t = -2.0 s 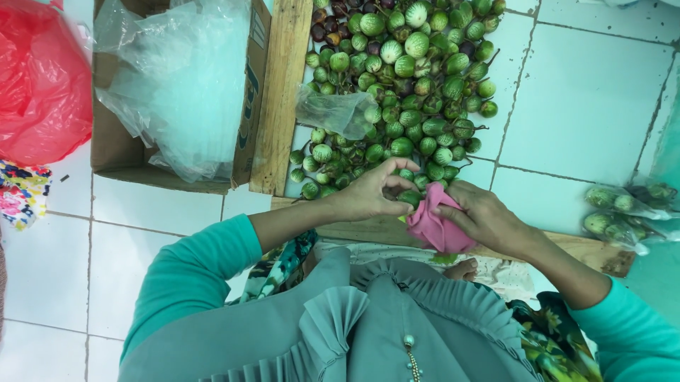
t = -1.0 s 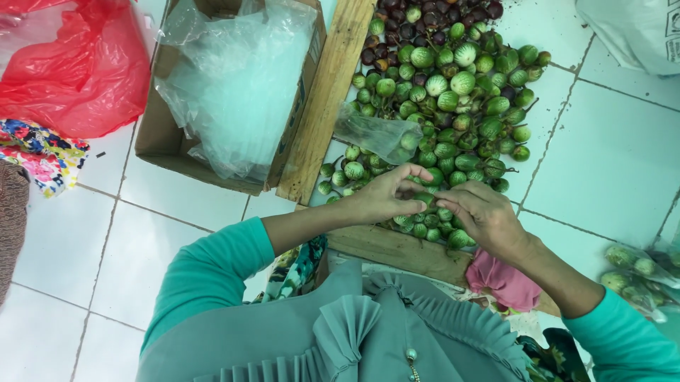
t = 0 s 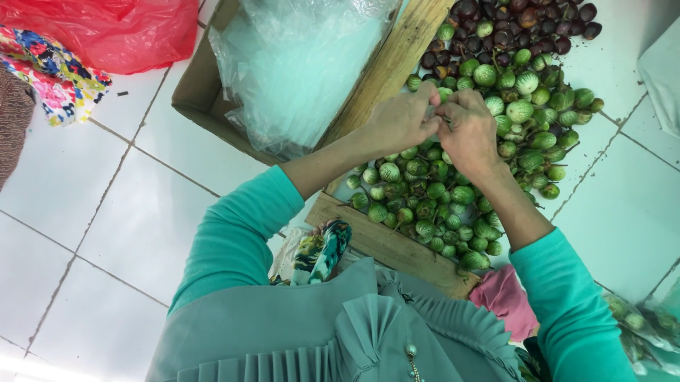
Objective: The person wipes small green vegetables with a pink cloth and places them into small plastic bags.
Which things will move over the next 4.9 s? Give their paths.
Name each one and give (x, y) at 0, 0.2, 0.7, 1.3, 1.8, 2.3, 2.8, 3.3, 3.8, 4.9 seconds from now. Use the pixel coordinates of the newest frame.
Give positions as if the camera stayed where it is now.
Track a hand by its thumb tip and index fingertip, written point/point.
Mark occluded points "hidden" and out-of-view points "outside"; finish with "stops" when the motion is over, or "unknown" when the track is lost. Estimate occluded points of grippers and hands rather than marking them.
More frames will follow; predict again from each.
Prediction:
small clear plastic bag: (433, 115) (426, 108) (419, 109) (410, 111) (481, 123) (552, 176) (541, 218) (489, 227) (490, 211) (490, 217)
left hand: (441, 122)/(433, 105) (425, 111)/(430, 94) (413, 107)/(429, 92) (406, 95)/(417, 78) (471, 116)/(481, 64) (528, 232)/(543, 188) (514, 255)/(537, 253) (485, 247)/(483, 253) (495, 234)/(481, 243) (521, 225)/(491, 245)
right hand: (435, 116)/(439, 117) (426, 108)/(433, 109) (409, 107)/(404, 111) (426, 128)/(431, 121) (492, 136)/(501, 127) (579, 186)/(595, 189) (600, 240)/(597, 227) (584, 260)/(603, 185) (604, 226)/(635, 170) (553, 196)/(555, 191)

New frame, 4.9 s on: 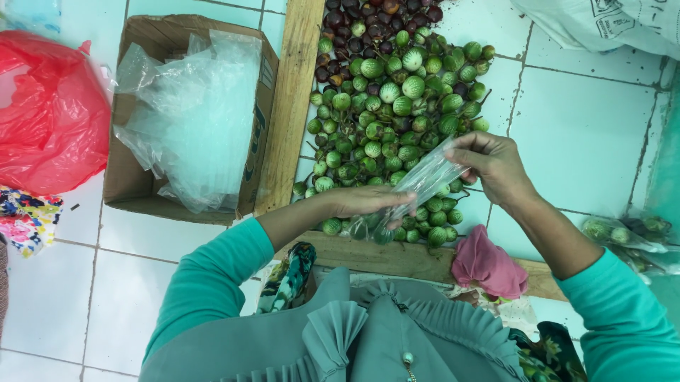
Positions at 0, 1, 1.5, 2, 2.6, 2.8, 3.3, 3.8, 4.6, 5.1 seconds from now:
small clear plastic bag: (406, 194) (400, 211) (396, 208) (405, 211) (395, 203) (394, 202) (383, 211) (389, 209) (383, 213) (378, 212)
left hand: (418, 194)/(409, 221) (402, 210)/(392, 230) (402, 206)/(399, 228) (405, 205)/(396, 214) (400, 210)/(392, 227) (403, 209)/(395, 223) (402, 197)/(398, 224) (402, 211)/(405, 221) (400, 199)/(407, 219) (398, 207)/(390, 210)
right hand: (447, 155)/(450, 149) (422, 183)/(406, 167) (440, 181)/(434, 187) (418, 197)/(415, 193) (425, 202)/(426, 189) (435, 185)/(445, 183) (416, 204)/(410, 190) (424, 198)/(435, 189) (437, 189)/(435, 190) (398, 204)/(395, 192)

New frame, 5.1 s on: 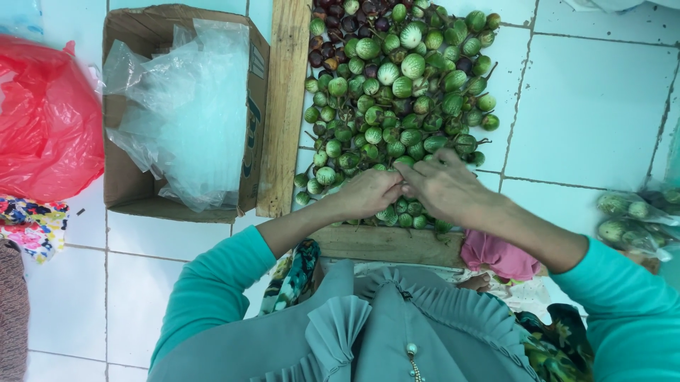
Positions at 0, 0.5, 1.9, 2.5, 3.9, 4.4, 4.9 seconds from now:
small clear plastic bag: (383, 199) (381, 197) (371, 151) (361, 158) (507, 185) (607, 180) (620, 194)
left hand: (404, 192)/(396, 195) (384, 190)/(395, 186) (374, 151)/(369, 145) (364, 140)/(365, 138) (500, 195)/(522, 178) (614, 189)/(625, 171) (606, 205)/(634, 187)
right hand: (403, 190)/(400, 177) (404, 183)/(411, 195) (379, 144)/(373, 138) (373, 146)/(371, 115) (578, 183)/(572, 176) outside outside

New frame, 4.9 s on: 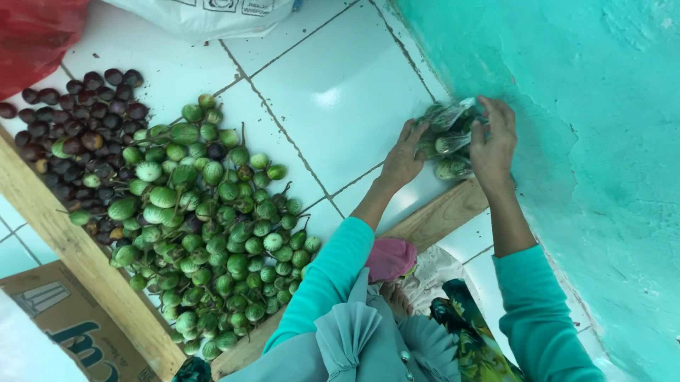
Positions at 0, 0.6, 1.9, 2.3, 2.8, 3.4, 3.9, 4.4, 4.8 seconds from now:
pink cloth: (390, 258) (357, 253) (286, 330) (286, 330) (286, 330) (302, 314) (318, 286) (299, 293) (284, 313)
small clear plastic bag: hidden hidden hidden hidden outside outside (130, 250) (162, 269) (162, 269)
striped green eggplant: (163, 197) (163, 197) (163, 197) (163, 197) (163, 197) (163, 197) (163, 197) (163, 197) (169, 160)
left hand: (420, 155)/(427, 124) (320, 250)/(330, 238) (51, 349)/(56, 334) (67, 359)/(46, 361) outside outside (69, 340)/(55, 327) (144, 254)/(138, 238) (204, 181)/(183, 163)
right hand: (482, 121)/(482, 96) (358, 258)/(346, 249) (285, 282)/(270, 273) (245, 317)/(233, 314) (290, 302)/(276, 295) (331, 289)/(318, 279) (346, 281)/(325, 278) (330, 276)/(314, 265) (321, 295)/(305, 286)

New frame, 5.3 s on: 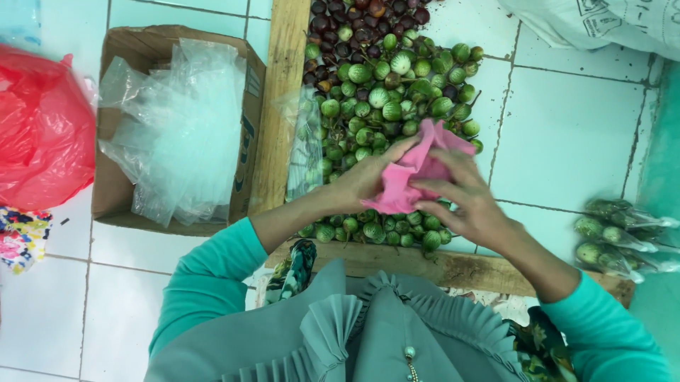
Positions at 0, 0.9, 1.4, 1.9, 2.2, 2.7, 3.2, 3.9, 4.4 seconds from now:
pink cloth: (416, 170) (364, 205) (354, 205) (389, 191) (369, 207) (360, 202) (396, 210) (379, 234) (386, 194)
striped green eggplant: (389, 109) (354, 205) hidden hidden hidden hidden (370, 175) (354, 169) (375, 194)
left hand: (400, 196)/(414, 135) (362, 192)/(370, 168) (362, 175)/(375, 170) (373, 173)/(384, 177) (370, 174)/(383, 180) (365, 172)/(372, 170) (354, 164)/(375, 155) (342, 152)/(359, 148) (375, 184)/(383, 181)
right hand: (414, 204)/(410, 182) (384, 202)/(386, 190) (376, 212)/(371, 182) (402, 199)/(395, 179) (387, 213)/(378, 206) (372, 206)/(366, 188) (426, 200)/(418, 188) (399, 235)/(393, 224) (399, 187)/(405, 177)

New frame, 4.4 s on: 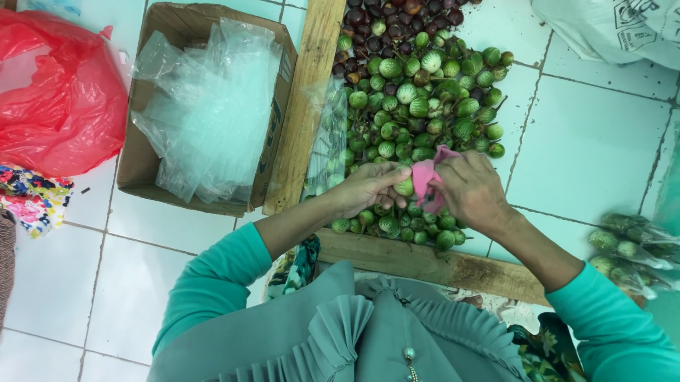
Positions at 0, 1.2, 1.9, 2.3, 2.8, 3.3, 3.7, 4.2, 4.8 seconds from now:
pink cloth: (430, 178) (400, 238) stops
small clear plastic bag: (326, 136) (326, 136) (329, 135) (345, 161) (351, 169) (361, 180) (360, 144) (394, 176) (359, 131)
striped green eggplant: (405, 185) (395, 208) (403, 207) (401, 222) (389, 240) (409, 211) (396, 188) hidden hidden
left hand: (407, 174)/(413, 174) (394, 190)/(403, 213) (331, 186)/(329, 179) (378, 186)/(368, 188) (398, 208)/(393, 194) (393, 176)/(399, 175) (398, 166)/(409, 169) (396, 171)/(417, 131) (348, 112)/(371, 81)
right hand: (430, 180)/(436, 171) (411, 213)/(405, 203) (416, 200)/(412, 207) (412, 212)/(404, 209) (390, 242)/(385, 241) (425, 207)/(414, 203) (410, 178)/(402, 173) (401, 165)/(400, 158) (377, 132)/(376, 107)

